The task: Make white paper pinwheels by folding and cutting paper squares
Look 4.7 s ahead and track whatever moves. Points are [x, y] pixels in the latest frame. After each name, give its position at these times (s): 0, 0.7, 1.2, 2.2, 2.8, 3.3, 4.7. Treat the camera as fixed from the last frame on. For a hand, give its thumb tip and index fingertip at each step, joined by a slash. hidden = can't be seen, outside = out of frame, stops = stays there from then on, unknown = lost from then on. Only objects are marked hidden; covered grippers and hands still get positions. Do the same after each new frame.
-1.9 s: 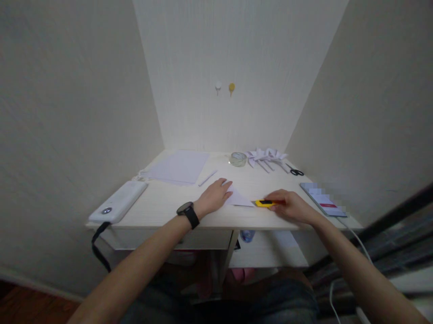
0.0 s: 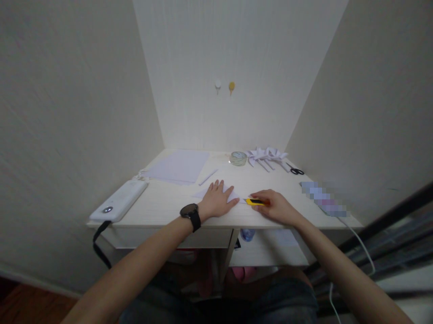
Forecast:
left hand: [238, 200]/[232, 187] [235, 199]/[234, 186] [234, 209]/[236, 195] [231, 210]/[228, 193] stops
right hand: [254, 206]/[249, 199] [241, 199]/[248, 201] [242, 199]/[248, 201] [249, 203]/[246, 200] [250, 204]/[245, 200] [249, 204]/[244, 200] [253, 206]/[248, 203]

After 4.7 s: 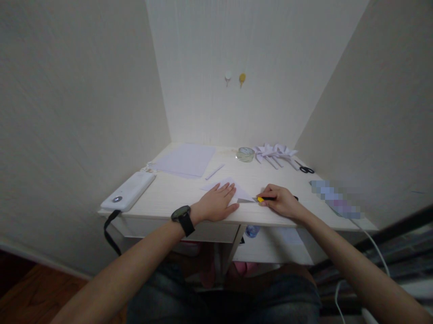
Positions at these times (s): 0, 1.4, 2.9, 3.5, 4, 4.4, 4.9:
white folded paper square: [229, 189] [230, 171] [235, 181] [231, 174] [228, 168] stops
yellow and black utility knife: [273, 199] [284, 194] [261, 190] [265, 194] stops
left hand: [239, 206]/[237, 190] [226, 165]/[226, 171] [238, 185]/[237, 189] [238, 181]/[234, 182] [241, 181]/[236, 183] [242, 183]/[235, 184] [246, 184]/[244, 188]
right hand: [260, 203]/[255, 199] [272, 192]/[269, 188] [251, 190]/[249, 186] [253, 195]/[251, 191] [253, 194]/[249, 190] [251, 193]/[249, 189] [252, 191]/[254, 196]

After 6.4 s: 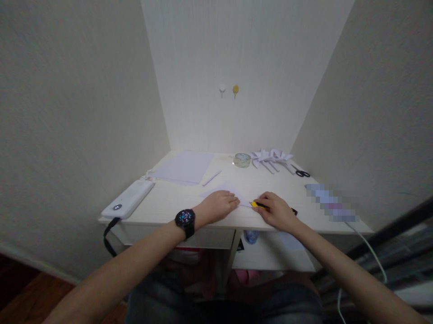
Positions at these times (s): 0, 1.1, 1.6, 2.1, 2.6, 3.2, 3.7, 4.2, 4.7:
white folded paper square: [227, 191] [230, 197] [233, 198] [234, 198] [234, 199] [230, 201] [227, 182] [229, 170] [232, 170]
yellow and black utility knife: [267, 207] [266, 205] [266, 205] [267, 205] [273, 209] [274, 195] [273, 195] [290, 204] [290, 204]
left hand: [236, 206]/[238, 204] [235, 198]/[236, 188] [234, 198]/[236, 188] [234, 198]/[236, 188] [234, 198]/[236, 188] [232, 192]/[233, 178] [227, 170]/[224, 166] [218, 159]/[215, 156] [216, 161]/[215, 158]
right hand: [255, 208]/[253, 205] [257, 207]/[251, 202] [257, 206]/[251, 202] [259, 207]/[252, 204] [267, 212]/[260, 208] [268, 195]/[266, 193] [267, 184]/[267, 185] [254, 157]/[242, 166] [247, 170]/[249, 172]

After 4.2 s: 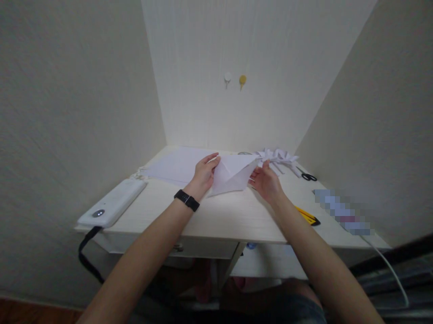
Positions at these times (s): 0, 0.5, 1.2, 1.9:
left hand: [221, 158]/[218, 155] [220, 161]/[217, 157] [220, 166]/[214, 169] [222, 170]/[216, 168]
right hand: [265, 159]/[249, 168] [254, 173]/[255, 174] [260, 169]/[261, 170] [255, 175]/[263, 170]

